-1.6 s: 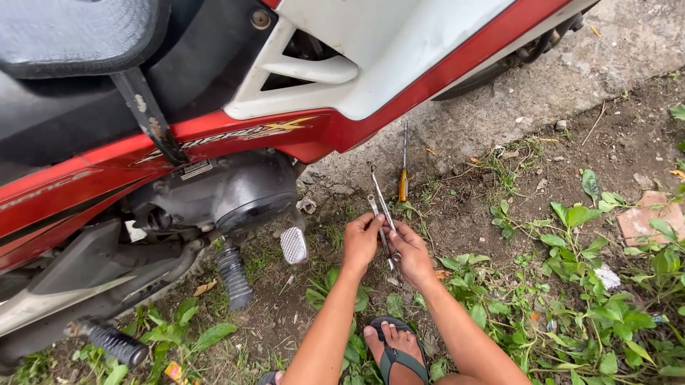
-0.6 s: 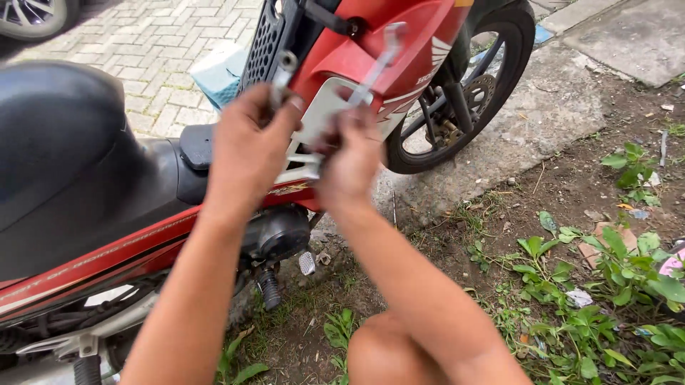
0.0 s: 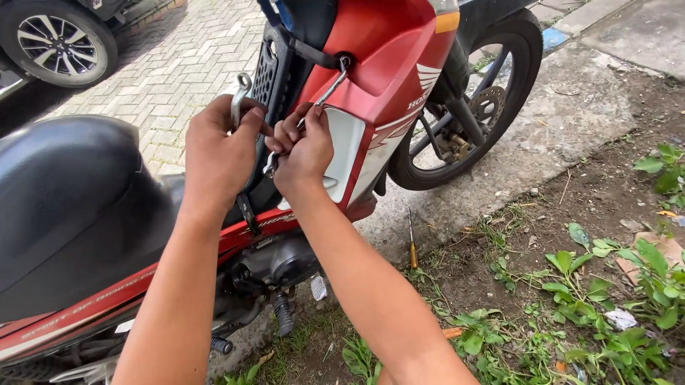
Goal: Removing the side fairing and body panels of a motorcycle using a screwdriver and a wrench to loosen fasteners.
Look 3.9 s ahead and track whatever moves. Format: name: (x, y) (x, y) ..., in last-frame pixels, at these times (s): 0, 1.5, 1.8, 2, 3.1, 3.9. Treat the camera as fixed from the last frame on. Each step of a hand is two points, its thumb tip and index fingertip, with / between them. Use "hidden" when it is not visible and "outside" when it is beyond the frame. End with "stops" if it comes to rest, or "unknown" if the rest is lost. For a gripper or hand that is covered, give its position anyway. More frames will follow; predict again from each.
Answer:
long offset ring wrench: (309, 114) (322, 110) (320, 112) (314, 108) (268, 125) (254, 144)
short offset ring wrench: (238, 107) (315, 51) (316, 52) (316, 50) (221, 204) (189, 173)
left hand: (255, 113)/(264, 117) (321, 58)/(321, 50) (321, 59)/(322, 59) (322, 61)/(319, 61) (245, 188)/(252, 183) (202, 170)/(208, 171)
right hand: (314, 106)/(302, 113) (322, 115)/(309, 111) (319, 118)/(305, 113) (311, 115)/(305, 114) (274, 118)/(256, 114) (270, 123)/(278, 150)

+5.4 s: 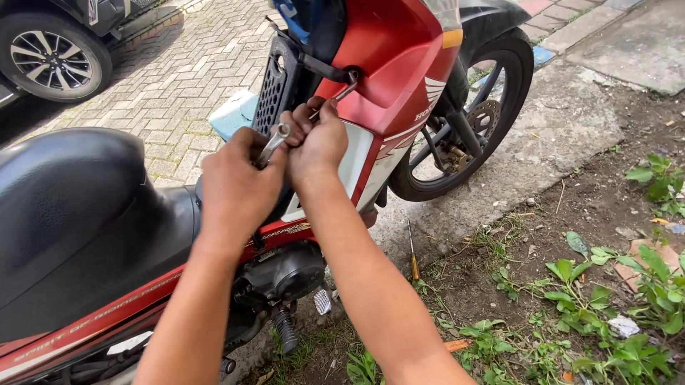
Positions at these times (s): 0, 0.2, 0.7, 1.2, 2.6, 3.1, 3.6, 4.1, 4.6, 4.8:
long offset ring wrench: (319, 113) (310, 119) (321, 132) (335, 133) (315, 121) (327, 128) (339, 133) (271, 166) (250, 231) (275, 218)
short offset ring wrench: (267, 153) (218, 147) (203, 161) (212, 172) (223, 198) (221, 200) (220, 198) (254, 159) (235, 218) (261, 211)
left hand: (281, 148)/(270, 153) (249, 139)/(230, 156) (227, 152)/(219, 169) (235, 165)/(223, 182) (243, 193)/(235, 196) (241, 196)/(235, 198) (240, 196)/(236, 197) (266, 142)/(277, 141) (251, 204)/(275, 207) (274, 199)/(292, 206)
right hand: (332, 101)/(312, 103) (326, 101)/(309, 115) (335, 110)/(315, 133) (344, 113)/(326, 138) (336, 103)/(311, 118) (342, 107)/(321, 128) (353, 111)/(331, 131) (275, 179)/(270, 186) (361, 76)/(370, 80) (351, 75)/(370, 86)

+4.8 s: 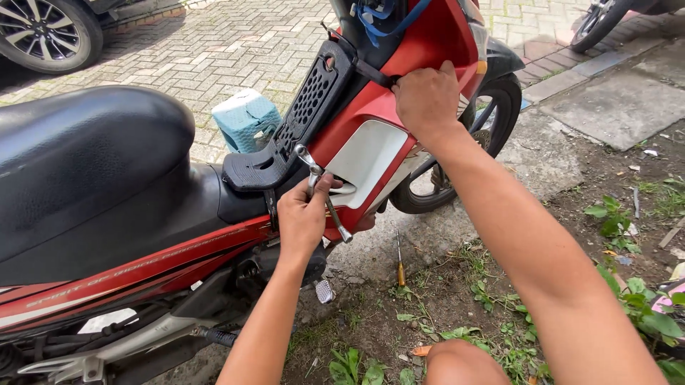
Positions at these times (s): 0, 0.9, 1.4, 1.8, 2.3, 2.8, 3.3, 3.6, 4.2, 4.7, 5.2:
long offset ring wrench: (324, 195) (310, 212) (322, 212) (331, 214) (337, 217) (340, 218) (330, 226) (330, 228) (331, 230) (338, 229) (343, 231)
short offset ring wrench: (312, 187) (303, 207) (315, 207) (322, 205) (326, 213) (331, 210) (323, 217) (323, 220) (324, 222) (333, 221) (336, 221)
left hand: (329, 176)/(340, 186) (319, 198)/(328, 203) (329, 201)/(337, 205) (337, 201)/(343, 212) (342, 207)/(350, 217) (347, 208)/(355, 212) (339, 213)/(345, 218) (338, 215)/(344, 220) (339, 218)/(346, 221) (349, 219)/(355, 222) (352, 220)/(359, 224)

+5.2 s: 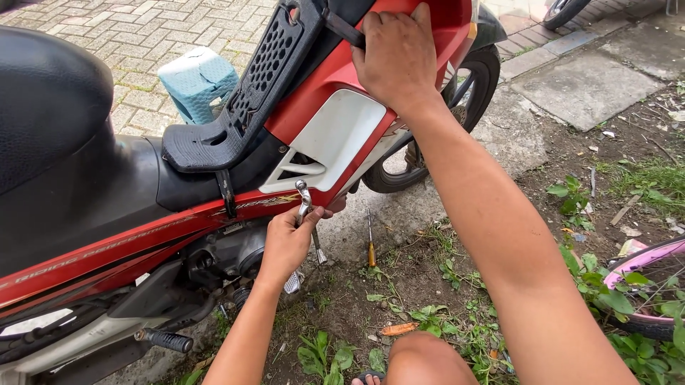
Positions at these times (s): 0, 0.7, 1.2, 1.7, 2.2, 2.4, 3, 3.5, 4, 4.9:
long offset ring wrench: (311, 222) (317, 228) (312, 229) (310, 230) (316, 229) (315, 230) (311, 232) (325, 229) (322, 204) (257, 113)
short offset ring wrench: (303, 212) (307, 217) (303, 217) (300, 219) (308, 219) (307, 219) (302, 221) (314, 212) (312, 186) (284, 103)
left hand: (322, 210)/(330, 214) (325, 214)/(335, 218) (320, 217)/(328, 220) (318, 218)/(327, 220) (326, 218)/(334, 222) (324, 218)/(332, 221) (319, 219)/(328, 222) (329, 202)/(336, 231) (327, 176)/(332, 205) (284, 89)/(263, 63)
right hand: (355, 43)/(373, 42) (348, 60)/(357, 27) (348, 49)/(365, 36) (352, 46)/(365, 34) (353, 48)/(360, 31) (351, 46)/(362, 33) (354, 45)/(363, 35) (356, 49)/(362, 35) (351, 45)/(365, 36) (355, 47)/(360, 28)

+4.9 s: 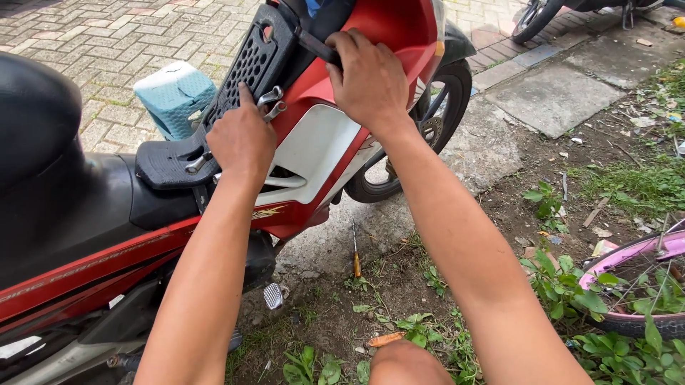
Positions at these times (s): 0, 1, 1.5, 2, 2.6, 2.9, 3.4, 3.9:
long offset ring wrench: (234, 130) (315, 83) (320, 78) (319, 77) (165, 371) (159, 367) (208, 318) (343, 294)
short offset ring wrench: (262, 121) (324, 61) (329, 57) (328, 60) outside outside (187, 361) (281, 359)
left hand: (261, 107)/(240, 81) (335, 60)/(333, 43) (338, 58)/(331, 48) (334, 64)/(330, 47) (151, 327)/(184, 320) (116, 339)/(152, 332) (186, 337)/(186, 317) (276, 341)/(289, 332)
right hand: (330, 66)/(334, 48) (411, 46)/(402, 33) (416, 44)/(411, 39) (410, 47)/(406, 41) (347, 99)/(335, 83) (235, 254)/(225, 233) (237, 318)/(236, 321) (350, 299)/(344, 308)

